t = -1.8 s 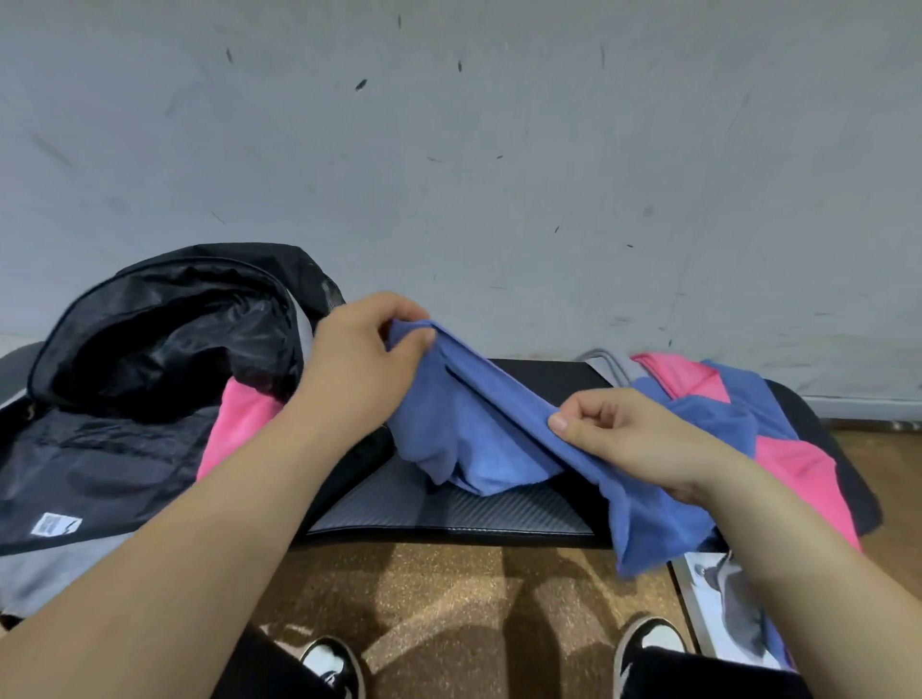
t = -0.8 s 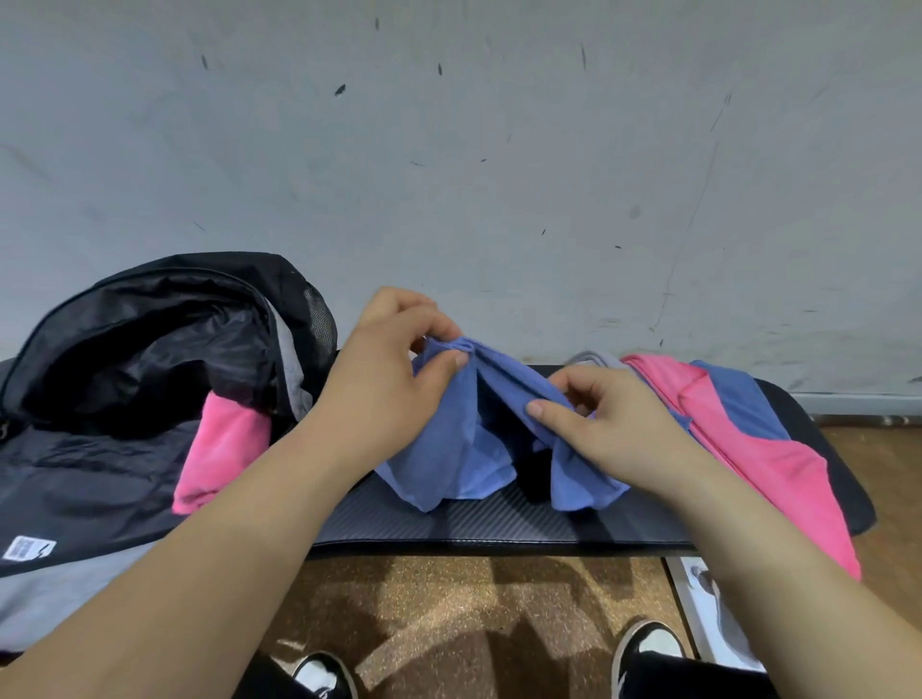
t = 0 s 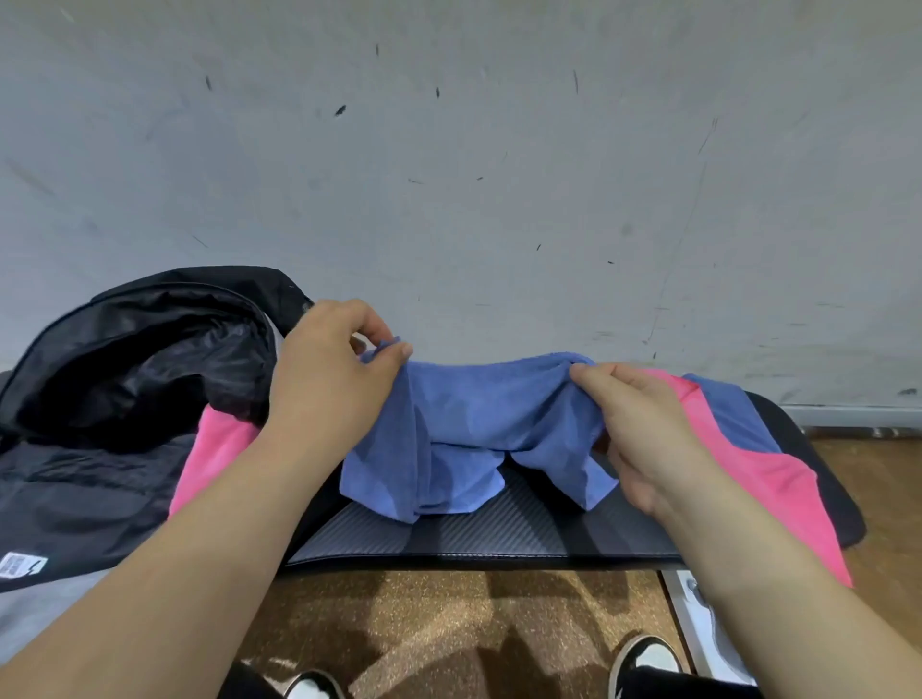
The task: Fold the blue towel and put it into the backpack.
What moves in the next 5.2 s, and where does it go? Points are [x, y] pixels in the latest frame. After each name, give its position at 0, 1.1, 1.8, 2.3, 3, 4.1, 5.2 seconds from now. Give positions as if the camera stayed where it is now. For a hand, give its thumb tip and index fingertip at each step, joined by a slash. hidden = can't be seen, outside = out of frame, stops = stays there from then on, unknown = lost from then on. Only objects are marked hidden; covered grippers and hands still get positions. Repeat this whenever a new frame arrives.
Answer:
blue towel: [468, 418] [498, 452] [498, 458] [434, 513] [443, 495] [520, 498] [500, 460]
left hand: [402, 344]/[385, 351] [482, 383]/[499, 376] [485, 411]/[488, 395] [414, 368]/[409, 356] [344, 357]/[347, 349] [369, 449]/[384, 434] [377, 345]/[383, 345]
right hand: [572, 372]/[572, 390] [498, 392]/[500, 391] [516, 369]/[498, 420] [534, 454]/[527, 439] [604, 409]/[603, 426] [703, 379]/[675, 403] [622, 369]/[616, 365]

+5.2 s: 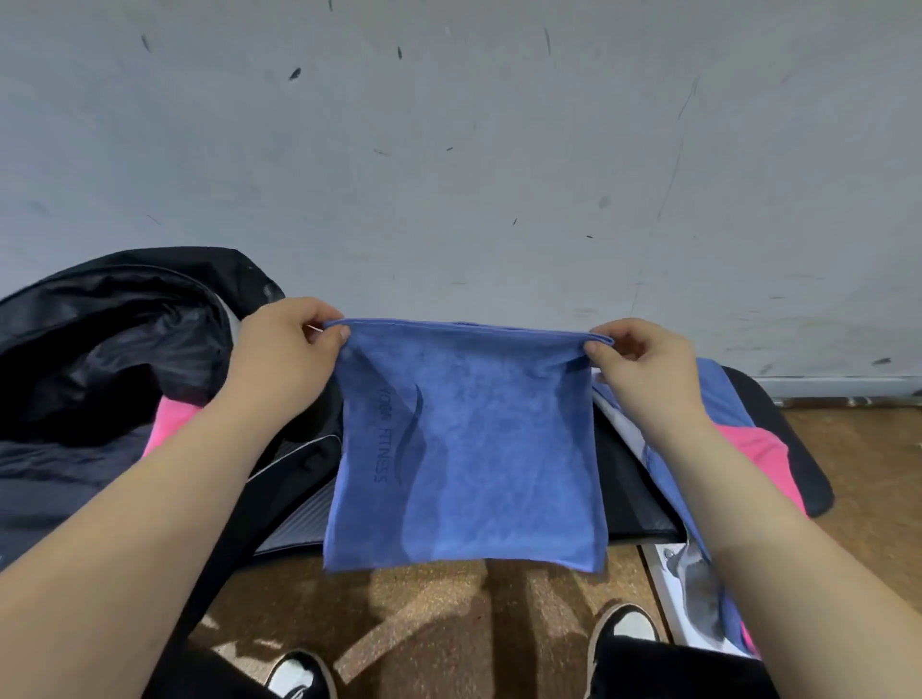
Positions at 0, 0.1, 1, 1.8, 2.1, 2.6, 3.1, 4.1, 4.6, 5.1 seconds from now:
blue towel: [468, 444] [465, 464] [465, 513] [474, 474] [465, 447] [467, 448] [452, 462] [450, 458] [460, 450] [427, 433]
left hand: [337, 329]/[344, 328] [336, 358]/[344, 357] [361, 542]/[341, 531] [370, 432]/[353, 428] [344, 386]/[339, 390] [444, 386]/[440, 389] [462, 398]/[477, 376] [444, 388]/[404, 387] [447, 404]/[444, 389] [412, 380]/[436, 360]
right hand: [593, 348]/[587, 344] [597, 374]/[590, 370] [579, 545]/[598, 547] [571, 419]/[586, 421] [584, 391]/[588, 407] [490, 380]/[494, 388] [477, 372]/[461, 394] [472, 379]/[472, 370] [485, 381]/[485, 406] [461, 367]/[452, 424]

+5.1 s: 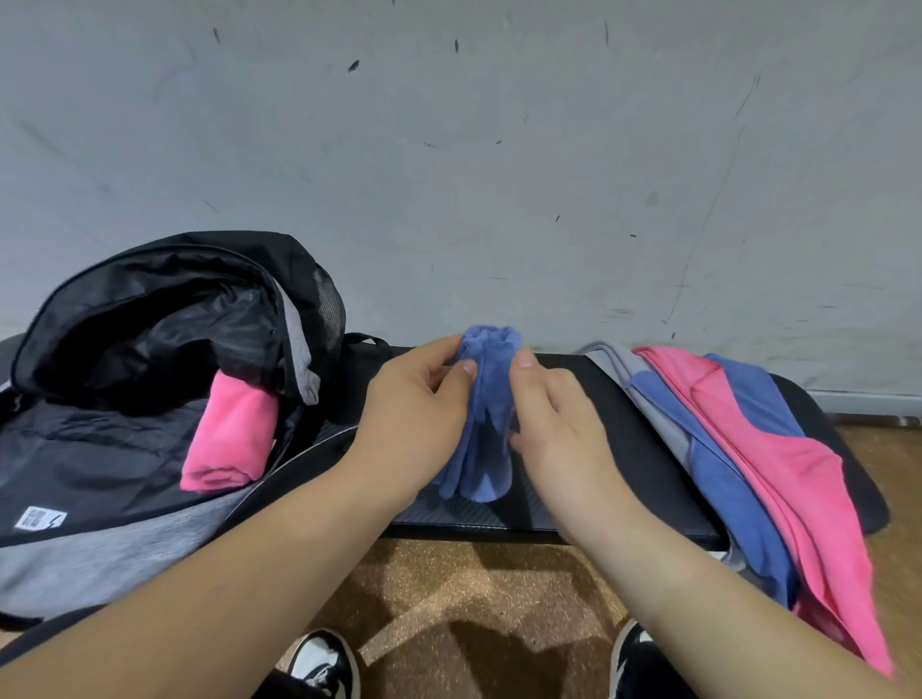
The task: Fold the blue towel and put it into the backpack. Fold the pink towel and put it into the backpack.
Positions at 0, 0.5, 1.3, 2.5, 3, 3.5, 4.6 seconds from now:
blue towel: [486, 414] [484, 425] [511, 385] [160, 431] [170, 434] [151, 436] [151, 436]
pink towel: [778, 468] [778, 468] [778, 468] [778, 468] [778, 468] [778, 468] [739, 425]
left hand: [464, 365]/[489, 347] [475, 388]/[493, 348] [482, 408]/[497, 385] [116, 427]/[110, 402] [142, 439]/[136, 404] [382, 381]/[390, 379] [590, 403]/[602, 397]
right hand: [517, 353]/[505, 409] [506, 360]/[515, 350] [535, 325]/[520, 333] [165, 458]/[198, 419] [191, 436]/[205, 418] [390, 424]/[413, 433] [734, 358]/[732, 379]

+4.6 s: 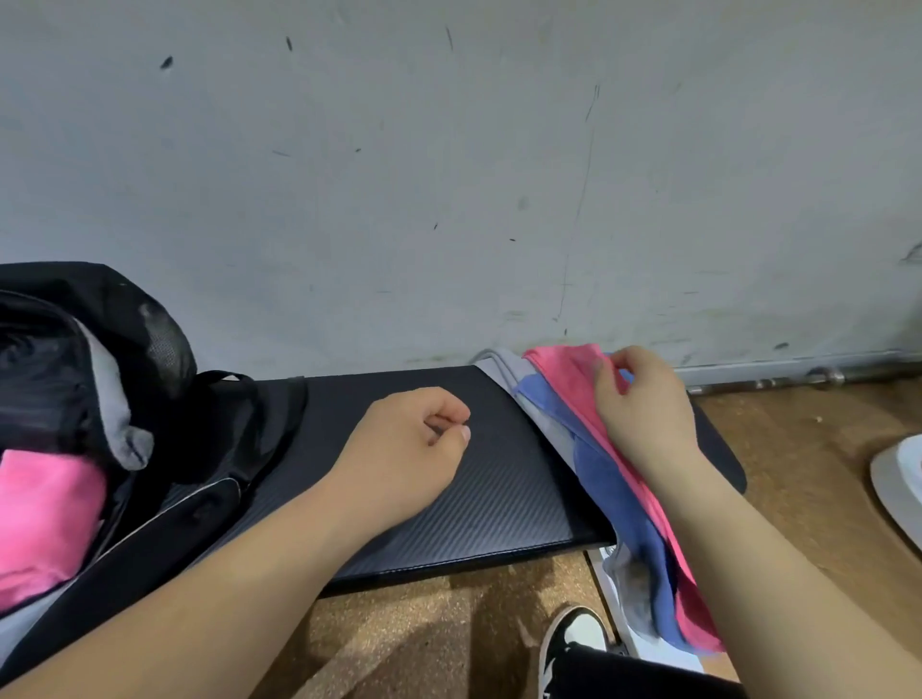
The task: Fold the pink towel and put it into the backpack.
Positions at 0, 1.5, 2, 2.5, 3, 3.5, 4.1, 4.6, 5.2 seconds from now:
pink towel: [605, 425] [395, 498] [382, 521] [373, 485] [400, 508] [419, 516] [391, 484] [377, 518] [368, 526]
left hand: [461, 424]/[473, 415] [279, 429]/[263, 456] [319, 429]/[339, 428] [183, 341]/[203, 346] [344, 396]/[350, 427] [385, 429]/[403, 424] [273, 375]/[271, 362] [363, 392]/[368, 398] [356, 406]/[371, 403]
right hand: [599, 357]/[600, 377] [457, 389]/[482, 385] [369, 426]/[373, 433] [431, 433]/[478, 450] [421, 414]/[437, 414] [385, 434]/[402, 425] [430, 408]/[464, 411] [389, 404]/[383, 381] [373, 405]/[375, 402]

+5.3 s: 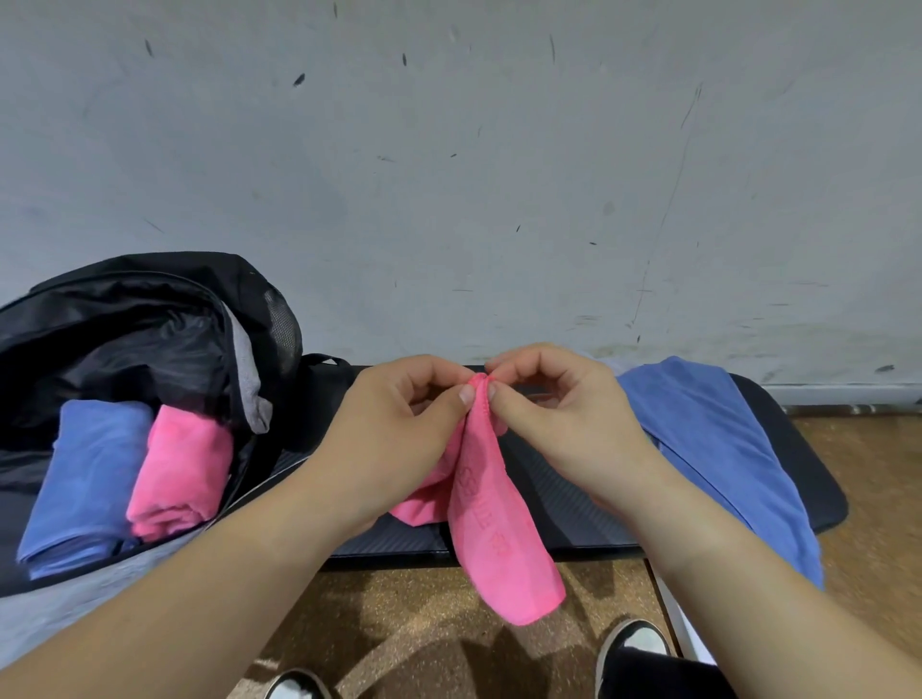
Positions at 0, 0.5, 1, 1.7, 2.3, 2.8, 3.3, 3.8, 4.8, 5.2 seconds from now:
pink towel: [486, 497] [479, 503] [443, 507] [413, 496] [413, 471] [441, 466] [512, 495] [492, 495] [480, 449] [474, 474]
left hand: [465, 390]/[482, 390] [478, 402]/[468, 399] [413, 358]/[419, 377] [360, 357]/[370, 372] [312, 338]/[318, 353] [286, 330]/[297, 340] [309, 352]/[327, 359] [316, 344]/[332, 352] [371, 335]/[380, 340] [347, 375]/[356, 383]
right hand: [487, 388]/[492, 387] [472, 400]/[482, 396] [470, 436]/[461, 426] [496, 443]/[485, 422] [561, 409]/[543, 413] [608, 399]/[621, 398] [703, 381]/[711, 373] [699, 400]/[685, 357] [609, 363]/[592, 349] [617, 406]/[599, 401]

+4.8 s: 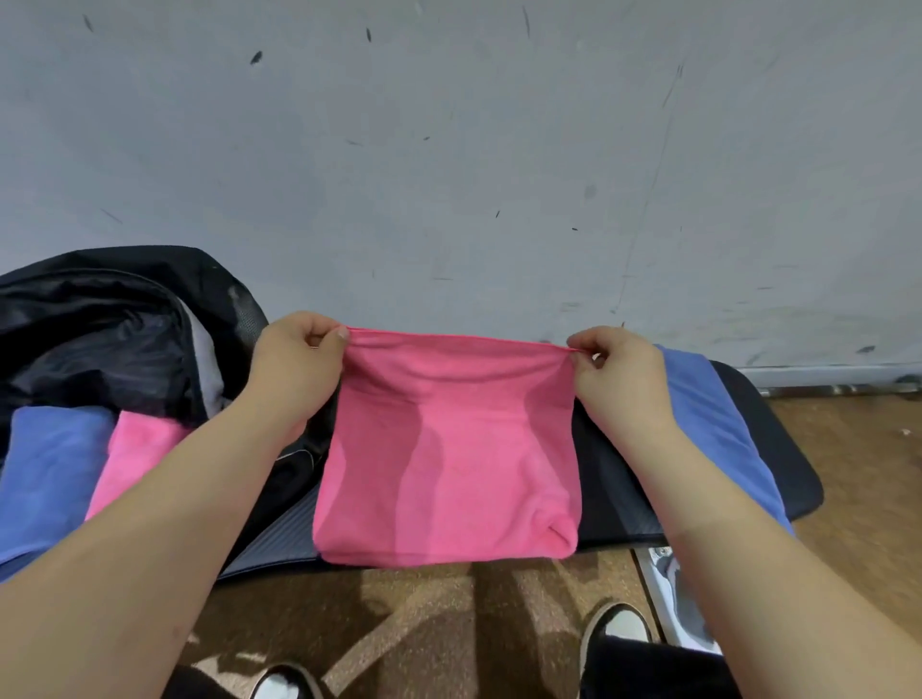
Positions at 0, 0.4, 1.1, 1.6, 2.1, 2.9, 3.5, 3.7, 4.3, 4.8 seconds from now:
pink towel: [454, 447] [445, 474] [448, 455] [449, 459] [450, 459] [445, 463] [452, 503] [462, 514] [456, 467] [456, 481]
left hand: [340, 332]/[348, 337] [312, 375]/[322, 384] [377, 361]/[371, 336] [419, 516]/[417, 507] [415, 560]/[414, 520] [297, 554]/[341, 543] [302, 560]/[327, 571] [310, 534]/[350, 536] [341, 415]/[361, 408] [373, 442]/[377, 405]
right hand: [585, 356]/[569, 341] [592, 400]/[574, 396] [549, 364]/[541, 342] [550, 556]/[556, 540] [577, 533]/[587, 526] [559, 552]/[547, 539] [594, 582]/[598, 593] [606, 531]/[610, 551] [546, 411]/[547, 415] [553, 439]/[573, 445]

